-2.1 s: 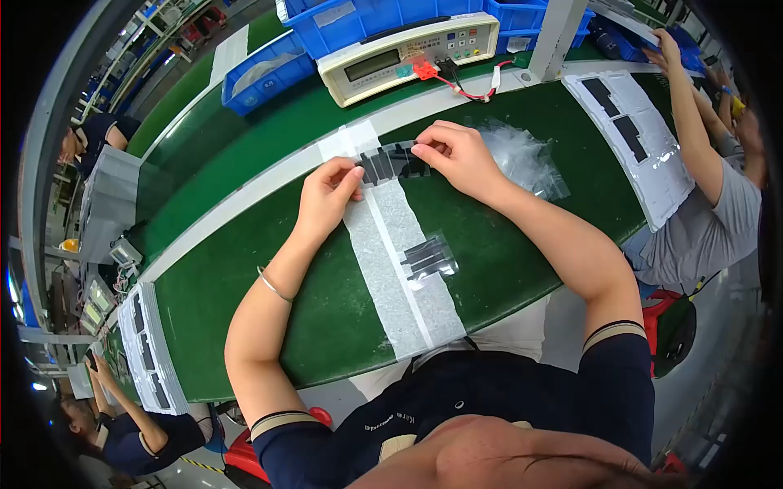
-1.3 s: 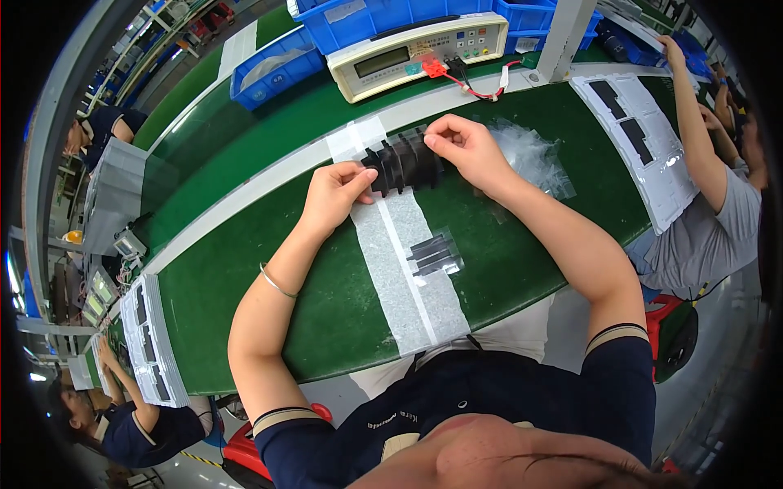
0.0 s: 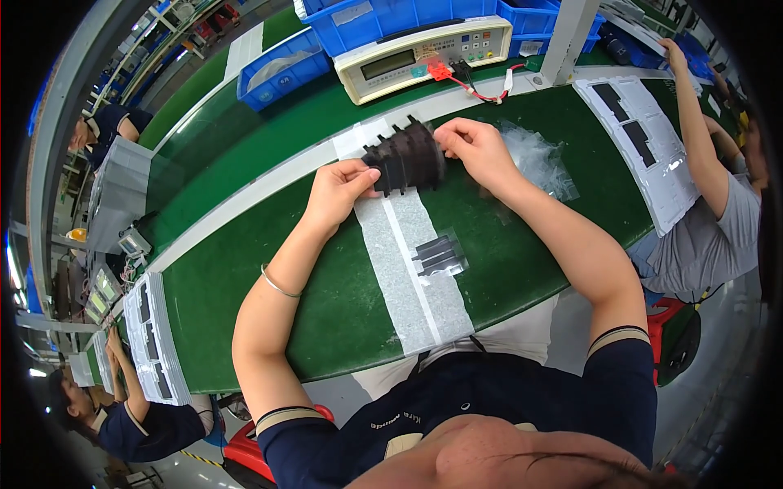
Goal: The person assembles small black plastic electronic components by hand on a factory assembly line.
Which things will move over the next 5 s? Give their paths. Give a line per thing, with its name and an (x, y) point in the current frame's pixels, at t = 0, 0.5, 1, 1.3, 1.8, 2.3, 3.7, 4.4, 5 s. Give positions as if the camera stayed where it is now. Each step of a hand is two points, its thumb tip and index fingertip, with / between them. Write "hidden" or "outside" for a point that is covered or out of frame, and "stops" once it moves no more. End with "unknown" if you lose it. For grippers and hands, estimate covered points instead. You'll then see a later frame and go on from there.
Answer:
stack of clear film sheets with black strips: (405, 159) (396, 149) (392, 144) (392, 143) (395, 145) stops
left hand: (379, 174)/(377, 182) (372, 165)/(373, 172) (367, 163)/(368, 170) (368, 163)/(367, 171) stops
right hand: (437, 138)/(437, 140) (431, 151)/(435, 147) (428, 156)/(433, 154) (427, 155)/(436, 154) (432, 146)/(436, 148) (430, 147)/(435, 153) (423, 166)/(425, 116) (428, 157)/(426, 121) (427, 155)/(427, 129)

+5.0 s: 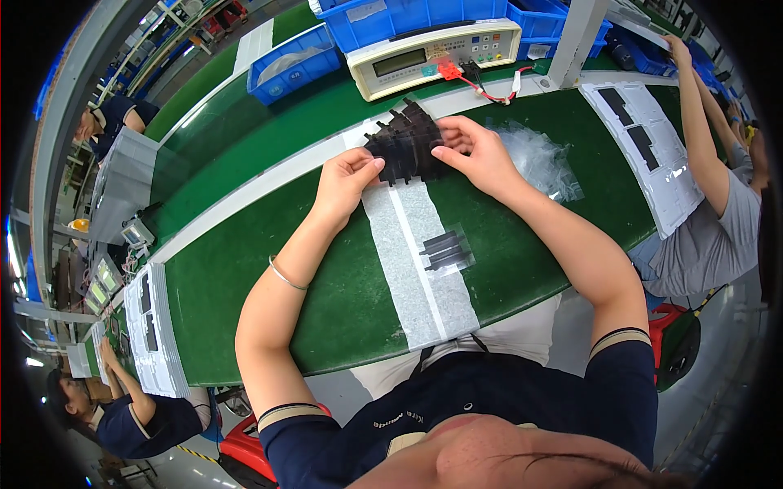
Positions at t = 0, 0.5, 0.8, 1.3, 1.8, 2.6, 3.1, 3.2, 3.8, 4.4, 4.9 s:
left hand: (382, 161)/(379, 168) (382, 161)/(380, 168) (380, 160)/(378, 167) (379, 160)/(378, 162) (378, 160)/(379, 143) (384, 164)/(382, 144) (379, 164)/(392, 144) (383, 164)/(396, 144) (368, 165)/(376, 141) (366, 161)/(365, 157) (365, 159)/(365, 164)
right hand: (435, 152)/(436, 127) (437, 153)/(434, 128) (437, 148)/(436, 129) (440, 142)/(439, 130) (440, 150)/(438, 135) (440, 153)/(425, 128) (440, 148)/(424, 135) (444, 147)/(429, 135) (432, 152)/(421, 138) (429, 154)/(433, 150) (432, 149)/(436, 146)

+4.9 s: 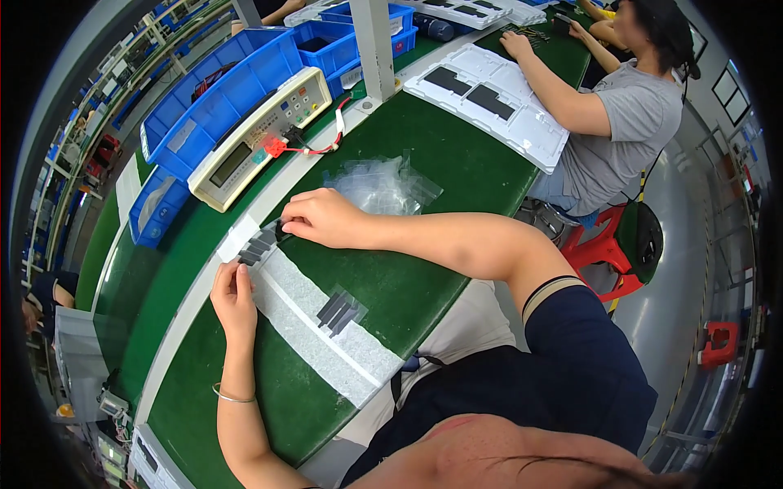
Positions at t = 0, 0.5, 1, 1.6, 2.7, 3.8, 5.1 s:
stack of clear film sheets with black strips: (262, 244) (265, 244) (272, 242) (277, 235) (296, 243) (289, 225) (289, 225)
small clear plastic film piece: hidden hidden hidden hidden hidden (304, 149) (300, 213)
left hand: (243, 266)/(246, 269) (242, 264)/(249, 270) (249, 262)/(253, 263) (260, 265)/(256, 255) (272, 276)/(257, 255) (275, 263)/(262, 237) (286, 218)/(291, 226)
right hand: (288, 230)/(291, 224) (291, 231)/(297, 227) (294, 229)/(296, 217) (298, 232)/(302, 223) (309, 221)/(307, 209) (319, 135)/(309, 138) (308, 206)/(304, 199)

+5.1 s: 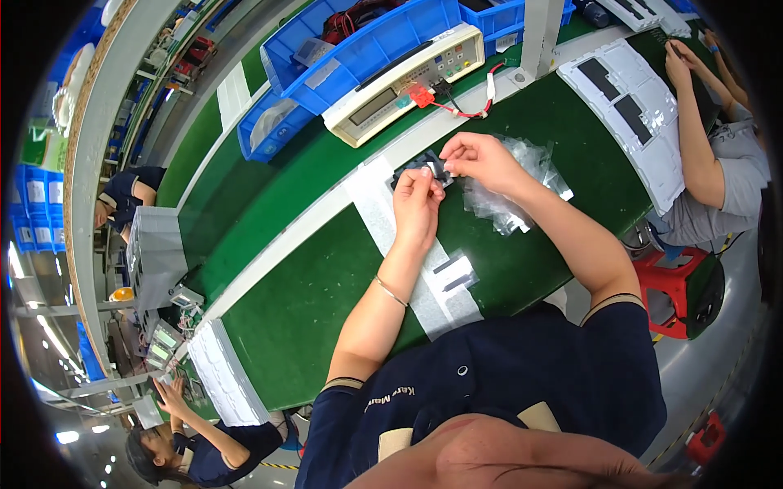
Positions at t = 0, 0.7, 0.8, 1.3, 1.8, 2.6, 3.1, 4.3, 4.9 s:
right hand: (447, 165)/(444, 157) (447, 177)/(447, 176) (447, 176)/(447, 176) (449, 167)/(455, 169) (451, 166)/(459, 167) unknown

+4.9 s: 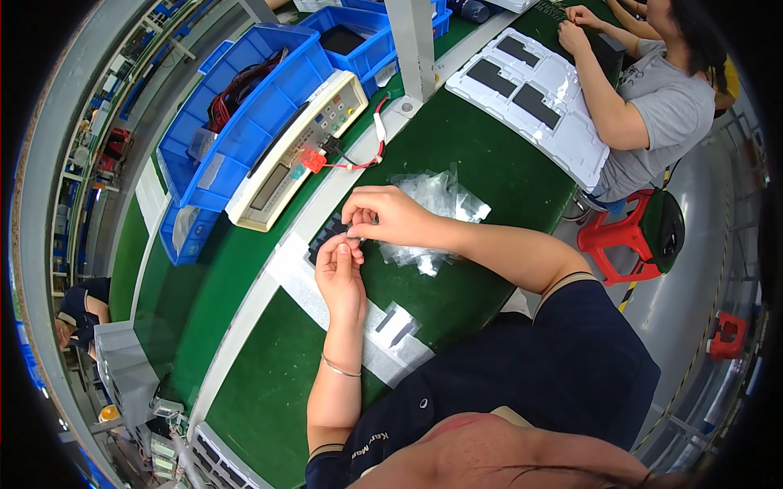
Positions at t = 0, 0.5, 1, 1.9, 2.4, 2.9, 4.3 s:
small clear plastic film piece: (349, 236) (351, 236) (356, 237) (374, 264) (373, 267) (357, 246) (353, 244)
left hand: (341, 244)/(345, 235) (347, 244)/(348, 233) (348, 246)/(351, 237) (389, 260)/(376, 242) (384, 255)/(382, 247) (338, 244)/(352, 242) (339, 244)/(347, 240)
right hand: (351, 231)/(353, 222) (353, 228)/(353, 223) (360, 214)/(364, 209) (363, 247)/(364, 258) (362, 248)/(363, 252) (359, 231)/(361, 224) (356, 244)/(353, 236)

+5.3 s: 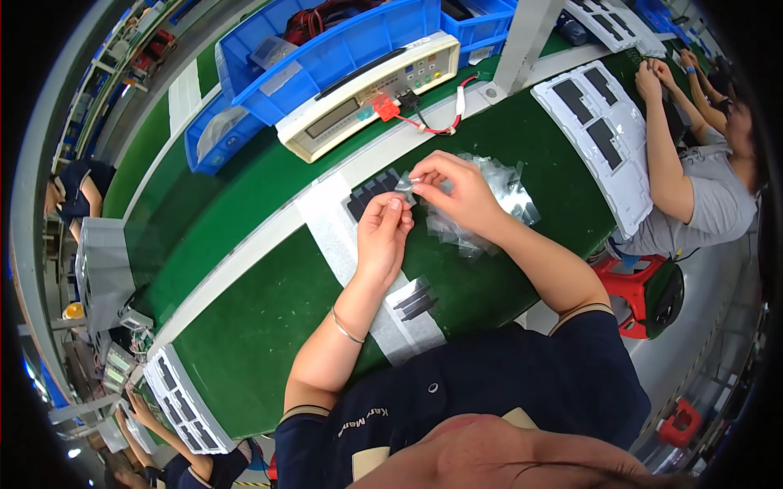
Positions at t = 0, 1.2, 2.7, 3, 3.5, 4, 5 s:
small clear plastic film piece: (406, 187) (401, 203) (399, 200) (398, 202) (400, 203) (396, 207) (396, 208)
right hand: (418, 192)/(413, 174) (411, 211)/(406, 199) (412, 197)/(405, 189) (412, 203)/(406, 197) (413, 203)/(410, 198) (406, 213)/(403, 206) (405, 211)/(402, 204)

